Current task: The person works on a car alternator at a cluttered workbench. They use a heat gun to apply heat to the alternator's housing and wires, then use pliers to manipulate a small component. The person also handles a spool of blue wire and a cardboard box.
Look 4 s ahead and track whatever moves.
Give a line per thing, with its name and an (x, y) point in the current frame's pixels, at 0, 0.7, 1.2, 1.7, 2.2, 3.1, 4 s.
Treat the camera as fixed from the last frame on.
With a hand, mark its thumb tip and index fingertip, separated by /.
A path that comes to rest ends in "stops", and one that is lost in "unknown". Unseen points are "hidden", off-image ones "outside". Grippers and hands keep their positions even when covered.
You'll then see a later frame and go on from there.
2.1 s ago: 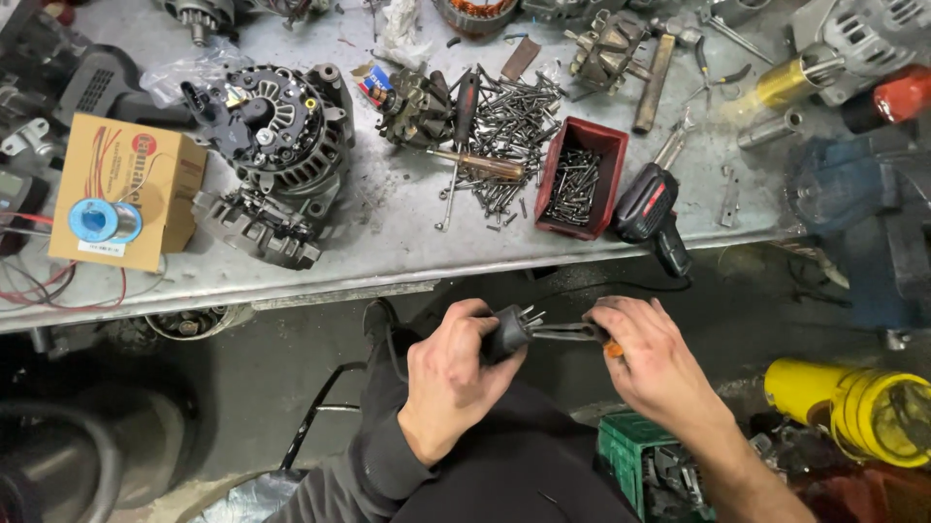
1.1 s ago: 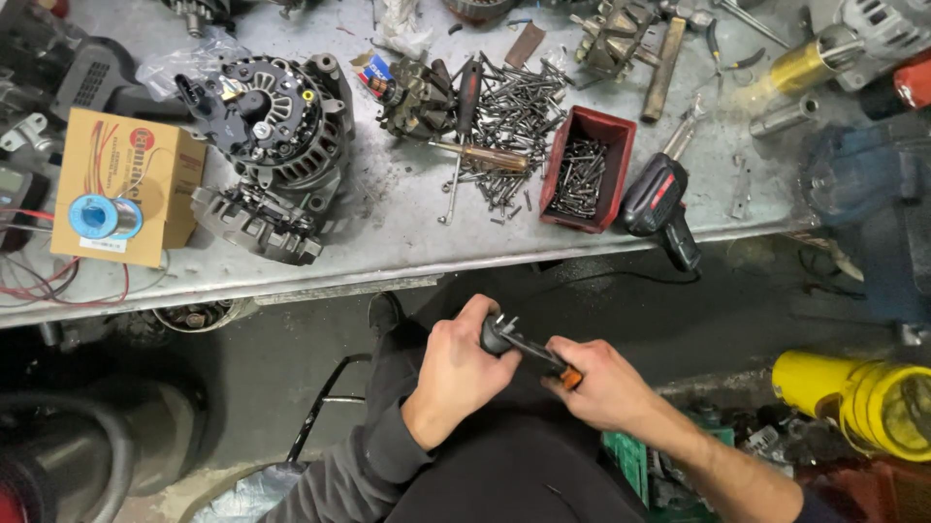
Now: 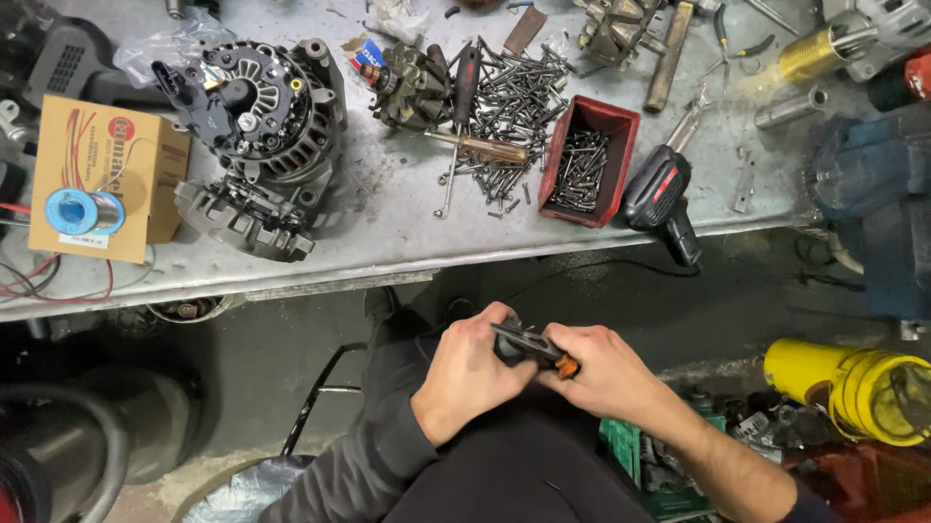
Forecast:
black power plug: (511, 343) (497, 352) (494, 347) (491, 350) (499, 350) (500, 326) (504, 333)
orange-handled pliers: (545, 352) (526, 358) (530, 358) (552, 341) (552, 357) (567, 335) (549, 341)
left hand: (529, 353)/(513, 329) (546, 382)/(506, 351) (539, 377)/(504, 340) (513, 395)/(530, 311) (532, 397)/(547, 310) (523, 342)/(499, 287) (523, 347)/(502, 293)
right hand: (545, 374)/(545, 348) (525, 386)/(513, 372) (530, 379)/(524, 364) (572, 363)/(544, 330) (546, 373)/(552, 360) (587, 366)/(573, 308) (572, 356)/(552, 324)

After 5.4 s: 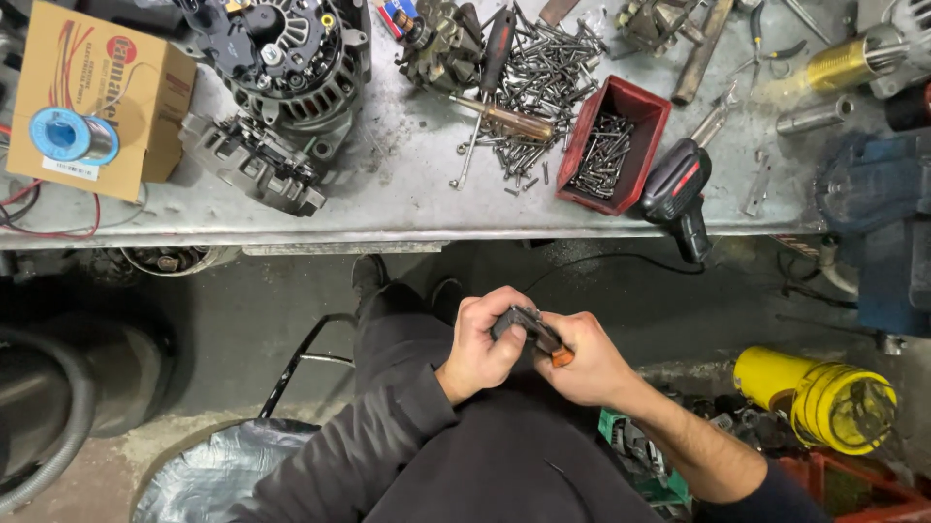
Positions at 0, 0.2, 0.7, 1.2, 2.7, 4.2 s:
black power plug: (508, 324) (507, 324) (507, 313) (485, 300) (314, 279) (313, 267)
orange-handled pliers: (545, 338) (543, 339) (540, 330) (631, 275) (775, 210) (775, 210)
black and red soldering gun: (676, 182) (676, 182) (676, 182) (676, 182) (678, 181) (795, 250)
left hand: (524, 326)/(530, 317) (524, 326)/(527, 316) (517, 315)/(521, 303) (473, 286)/(504, 285) (331, 277)/(300, 286) (293, 274)/(273, 276)
right hand: (542, 357)/(537, 344) (539, 358)/(531, 344) (528, 351)/(515, 330) (596, 298)/(611, 269) (668, 226)/(713, 192) (738, 272)/(745, 254)

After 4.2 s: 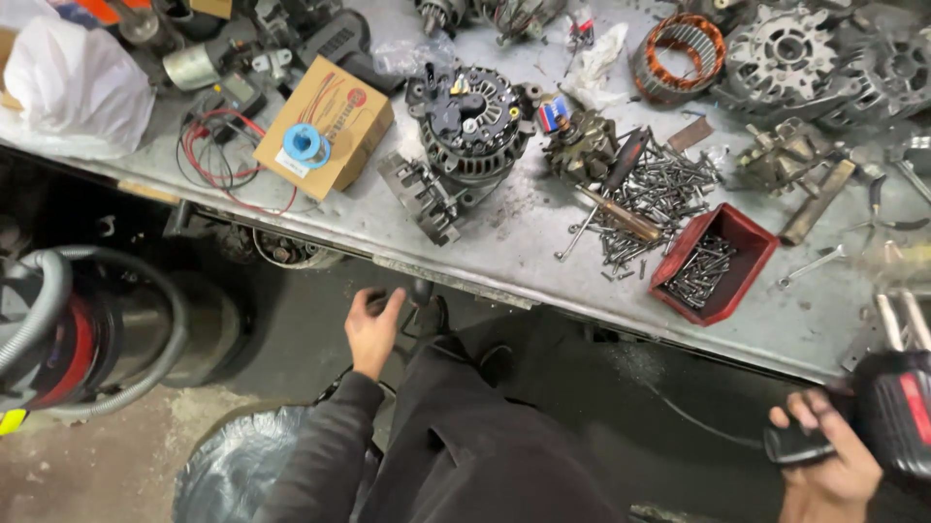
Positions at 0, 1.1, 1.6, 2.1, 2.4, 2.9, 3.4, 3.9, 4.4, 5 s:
black and red soldering gun: (890, 411) (679, 386) (637, 373) (589, 359) (559, 349) (552, 360) (660, 400) (646, 363) (625, 341) (607, 330)
blue spool of solder wire: (305, 145) (305, 145) (300, 148) (325, 222) (361, 246) (391, 248) (377, 283) (363, 239) (392, 312) (389, 314)
alternator end housing with rectifier: (423, 199) (423, 199) (423, 199) (423, 199) (423, 199) (408, 199) (413, 234) (394, 186) (374, 174) (374, 174)
left hand: (401, 293)/(382, 290) (360, 178)/(353, 181) (316, 142)/(298, 131) (302, 178)/(312, 172) (368, 204)/(365, 219) (401, 211)/(397, 220) (367, 227)/(377, 229) (332, 195)/(347, 209) (405, 302)/(390, 299) (398, 304)/(387, 299)
right hand: (822, 419)/(833, 403) (614, 436)/(635, 395) unknown

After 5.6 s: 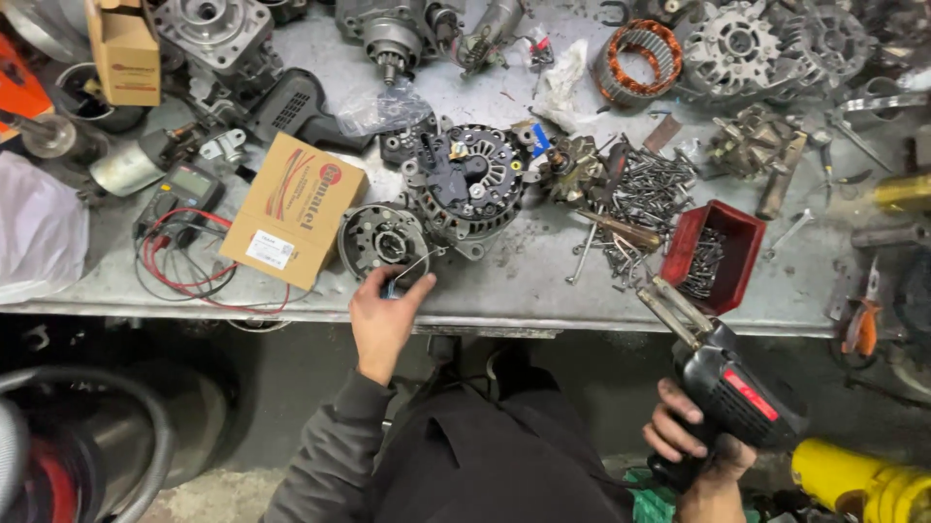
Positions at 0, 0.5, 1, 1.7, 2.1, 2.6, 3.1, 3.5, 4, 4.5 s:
black and red soldering gun: (736, 389) (805, 348) (925, 311) (888, 357) (843, 337) (824, 325) (815, 325) (810, 318) (797, 311) (788, 310)
blue spool of solder wire: (393, 288) (408, 300) (535, 362) (424, 309) (399, 277) stops
alternator end housing with rectifier: (383, 243) (394, 247) (526, 296) (549, 256) stops
left hand: (426, 279)/(402, 270) (436, 283)/(423, 281) (561, 338)/(548, 336) (446, 294)/(435, 293) (434, 329)/(405, 330) (448, 350)/(441, 364) (445, 347)/(450, 352) (445, 353)/(446, 351) (441, 359)/(443, 356) (440, 347)/(441, 344)
right hand: (734, 447)/(693, 395) (822, 411)/(763, 382) outside/(882, 350) (875, 411)/(810, 345) (839, 405)/(778, 327) (830, 389)/(777, 327) (817, 385)/(749, 317) (813, 382)/(746, 315) (801, 373)/(739, 315) (789, 370)/(724, 307)

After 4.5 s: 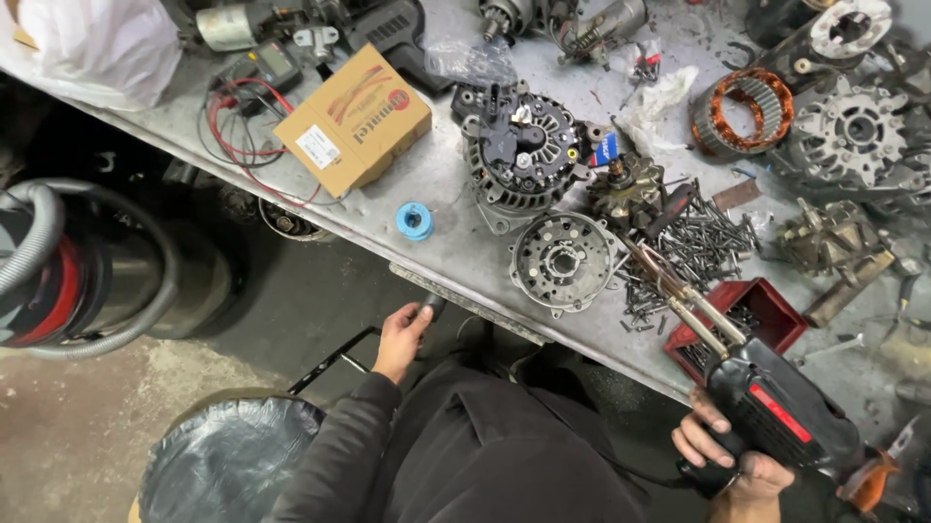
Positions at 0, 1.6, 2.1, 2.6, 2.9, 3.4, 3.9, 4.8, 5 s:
black and red soldering gun: (778, 407) (827, 477) (800, 429) (797, 442) (809, 450) (770, 462) (755, 482) (752, 442) (747, 430)
alternator end housing with rectifier: (561, 261) (561, 261) (561, 261) (561, 261) (561, 261) (575, 261) (555, 254) (500, 282) (465, 279)
right hand: (753, 466)/(714, 378) (768, 471)/(841, 465) (774, 444)/(868, 435) (760, 449)/(848, 442) (745, 447)/(856, 444) (706, 458)/(739, 441) (689, 482)/(718, 463) (685, 456)/(711, 416) (685, 448)/(716, 395)

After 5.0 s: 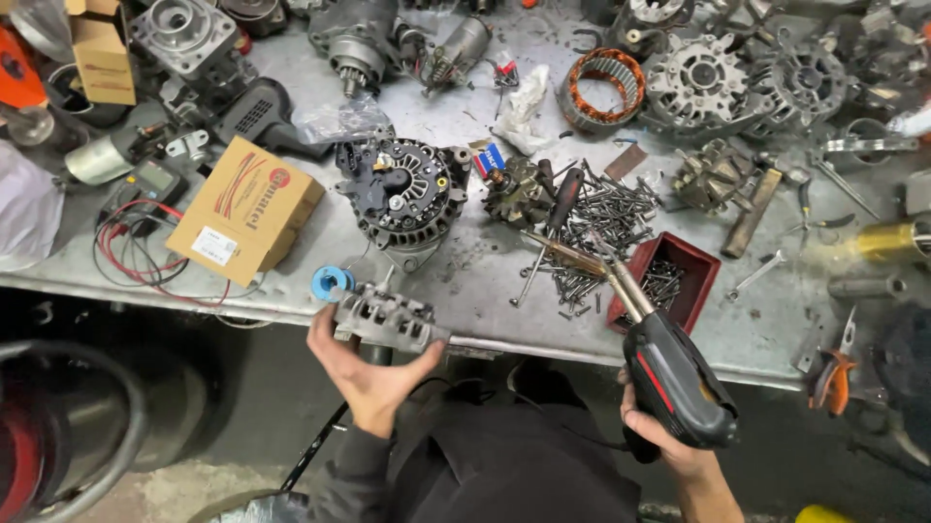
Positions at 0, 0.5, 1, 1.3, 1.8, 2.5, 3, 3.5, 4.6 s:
black and red soldering gun: (676, 381) (689, 382) (698, 377) (695, 371) (682, 359) (657, 344) (658, 346) (662, 347) (648, 338)
alternator end housing with rectifier: (388, 320) (412, 333) (443, 339) (406, 307) (413, 289) (436, 294) (425, 293) (441, 275) (450, 290)
left hand: (436, 339)/(335, 307) (406, 371)/(380, 280) (417, 370)/(418, 281) (447, 345)/(374, 285) (455, 306)/(345, 296) (404, 318)/(373, 277) (396, 319)/(402, 278) (424, 297)/(424, 256) (416, 316)/(407, 277)
right hand: (628, 416)/(643, 355) (640, 418)/(643, 361) (651, 416)/(654, 369) (650, 413)/(651, 353) (639, 401)/(638, 338) (621, 389)/(617, 328) (622, 390)/(618, 328) (627, 393)/(627, 327) (613, 387)/(616, 315)

